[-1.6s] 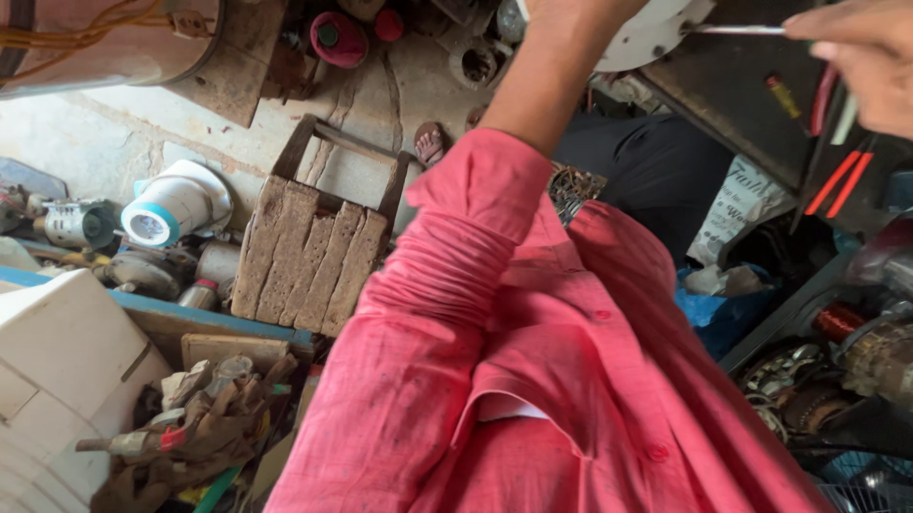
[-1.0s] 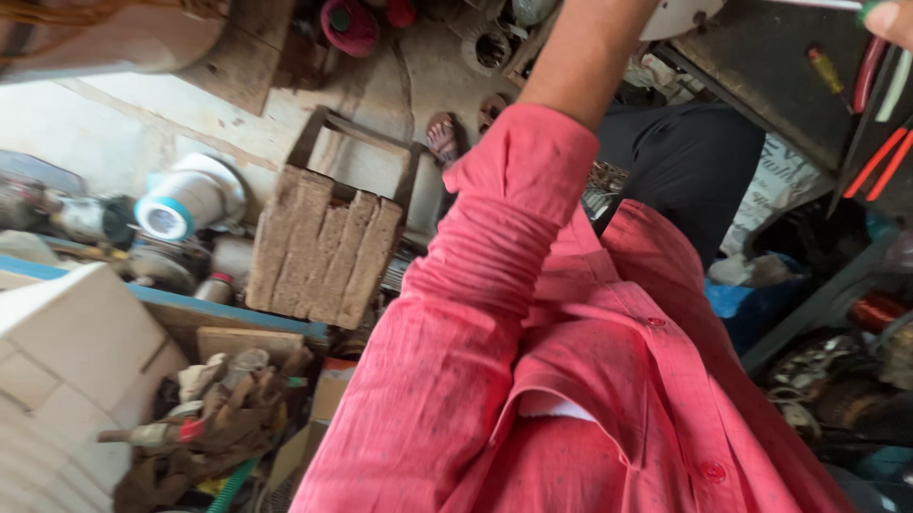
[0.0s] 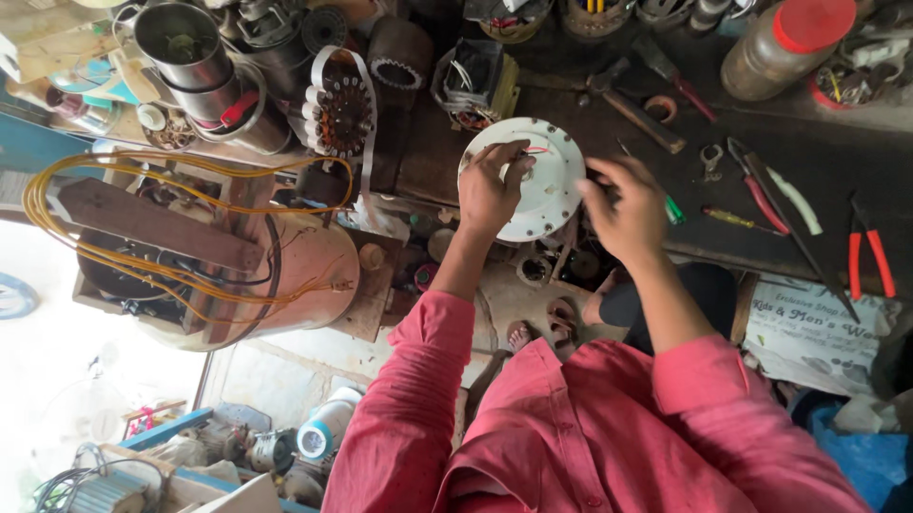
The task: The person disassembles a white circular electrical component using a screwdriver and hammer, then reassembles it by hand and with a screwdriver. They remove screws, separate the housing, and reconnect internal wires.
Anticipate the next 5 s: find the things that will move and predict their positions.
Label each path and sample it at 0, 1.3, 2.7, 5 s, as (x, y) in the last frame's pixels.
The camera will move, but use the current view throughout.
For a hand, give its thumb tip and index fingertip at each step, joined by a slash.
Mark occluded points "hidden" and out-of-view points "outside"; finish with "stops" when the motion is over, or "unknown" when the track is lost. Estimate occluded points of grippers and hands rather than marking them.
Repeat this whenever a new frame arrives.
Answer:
left hand: (529, 160)/(525, 145) (515, 173)/(513, 146) (532, 173)/(528, 153) (542, 166)/(536, 162)
right hand: (584, 183)/(597, 162) (514, 161)/(539, 138) (543, 173)/(545, 163) (552, 214)/(547, 205)

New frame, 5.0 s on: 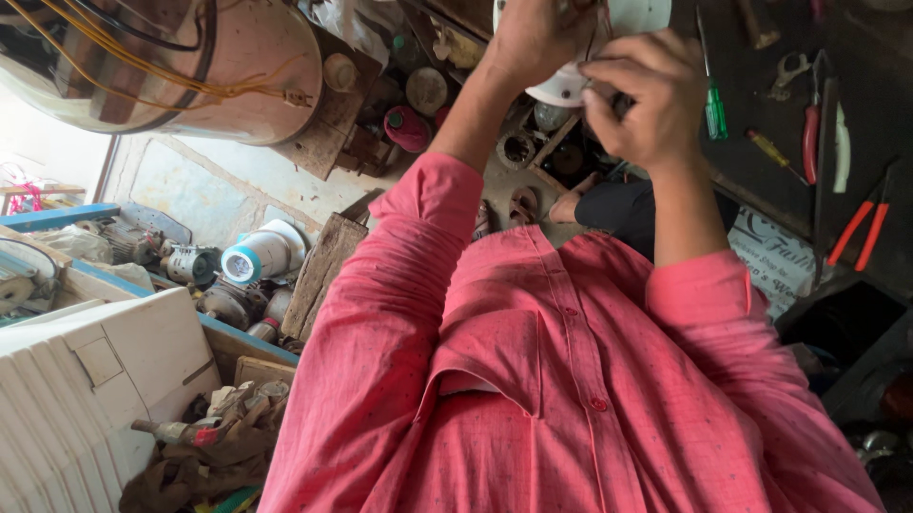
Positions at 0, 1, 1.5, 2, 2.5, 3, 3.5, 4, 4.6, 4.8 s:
small beige ring bracket: (786, 76) (786, 76) (786, 76) (786, 76) (786, 76) (787, 75) (642, 123) (566, 159) (568, 171) (573, 172)
right hand: (592, 81)/(591, 66) (600, 23)/(616, 35) (606, 126)/(625, 147) (565, 25)/(590, 40) (719, 108)/(729, 116) (756, 97)/(785, 93) (628, 148)/(657, 120) (583, 180)/(603, 152) (580, 188)/(601, 162) (579, 192)/(596, 171)

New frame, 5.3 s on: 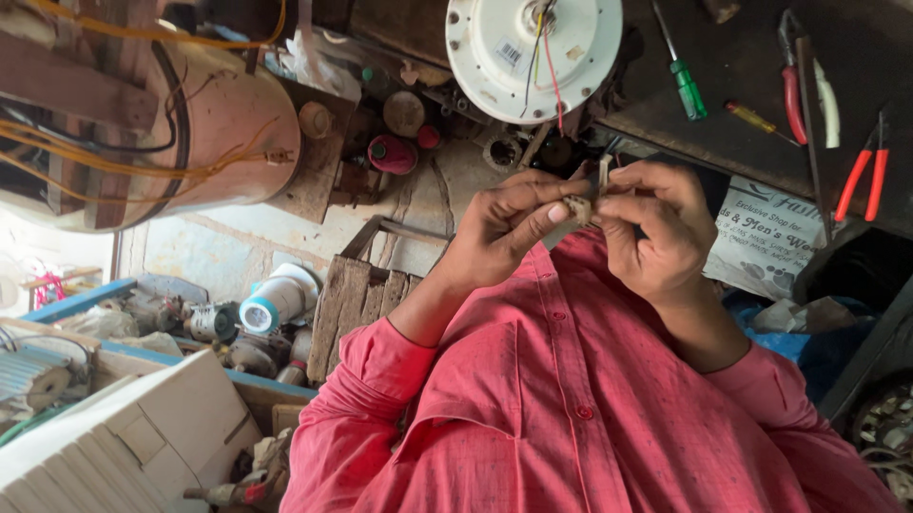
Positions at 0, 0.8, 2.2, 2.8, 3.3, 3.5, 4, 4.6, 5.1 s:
white round fan motor with wires: (535, 40) (530, 35) (526, 43) (538, 20) (527, 34) (531, 31) (532, 26) (538, 19) (538, 20)
small beige ring bracket: (589, 197) (597, 75) (545, 20) outside (530, 14) (532, 16) (542, 8) (545, 2) (546, 2)
left hand: (560, 214)/(580, 188) outside (531, 3)/outside (536, 21)/outside (567, 16)/outside (566, 17)/outside (562, 14)/outside stops
right hand: (590, 204)/(608, 196) (584, 85)/(603, 76) (528, 32)/(543, 15) (572, 14)/outside (551, 34)/(548, 25) (555, 29)/(549, 23) (573, 13)/(558, 14) (569, 2)/(572, 3) (575, 13)/(574, 4)

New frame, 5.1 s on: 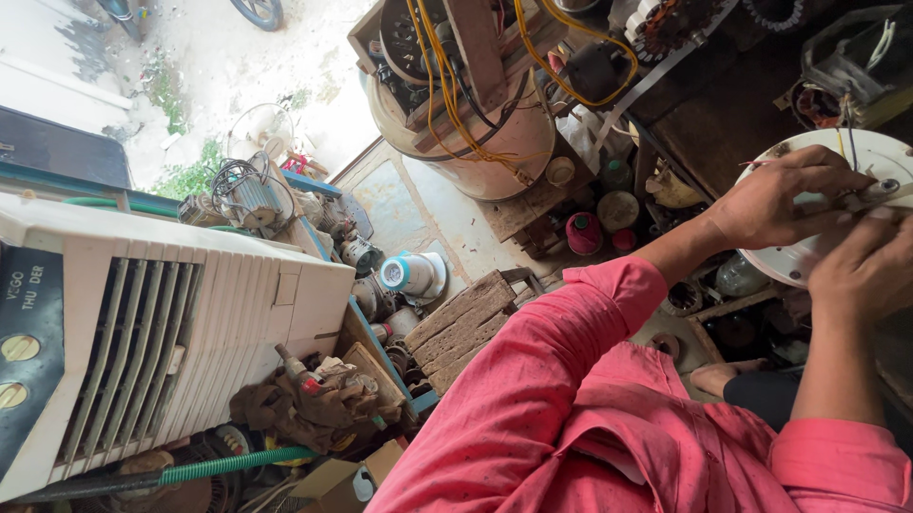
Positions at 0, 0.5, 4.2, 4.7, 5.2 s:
small beige ring bracket: (853, 198) (854, 197) hidden (816, 206) (818, 200)
right hand: (871, 224)/(874, 218) (877, 220)/(872, 212) (874, 258)/(888, 280) (871, 250)/(875, 271) (866, 248)/(877, 276)

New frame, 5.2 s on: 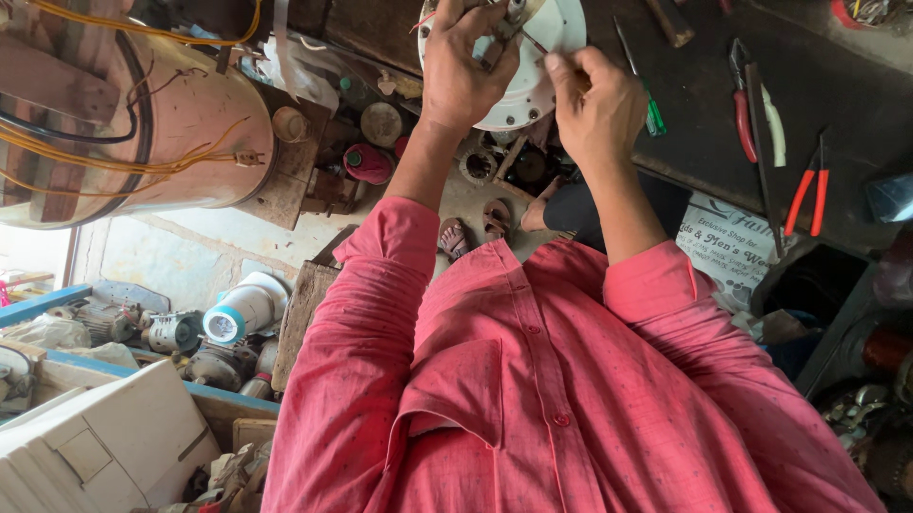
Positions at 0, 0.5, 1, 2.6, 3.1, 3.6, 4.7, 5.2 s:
small yellow-handled screwdriver: (546, 54) (550, 62) (537, 48) (557, 72) (590, 139) (576, 136) hidden (638, 131)
small beige ring bracket: (498, 34) (496, 36) (498, 36) (488, 52) (507, 40) (526, 27) stops
left hand: (514, 41)/(503, 5) (509, 42)/(498, 9) (510, 42)/(501, 15) (508, 45)/(493, 41) (454, 89)/(440, 78) (544, 114)/(557, 119) (566, 109)/(570, 106) (564, 142)/(571, 143)
right hand: (549, 58)/(569, 75) (539, 64)/(561, 65) (557, 74)/(543, 49) (547, 70)/(547, 58) (594, 142)/(593, 134) (578, 138)/(576, 125) (587, 159)/(589, 143) (636, 148)/(649, 138)

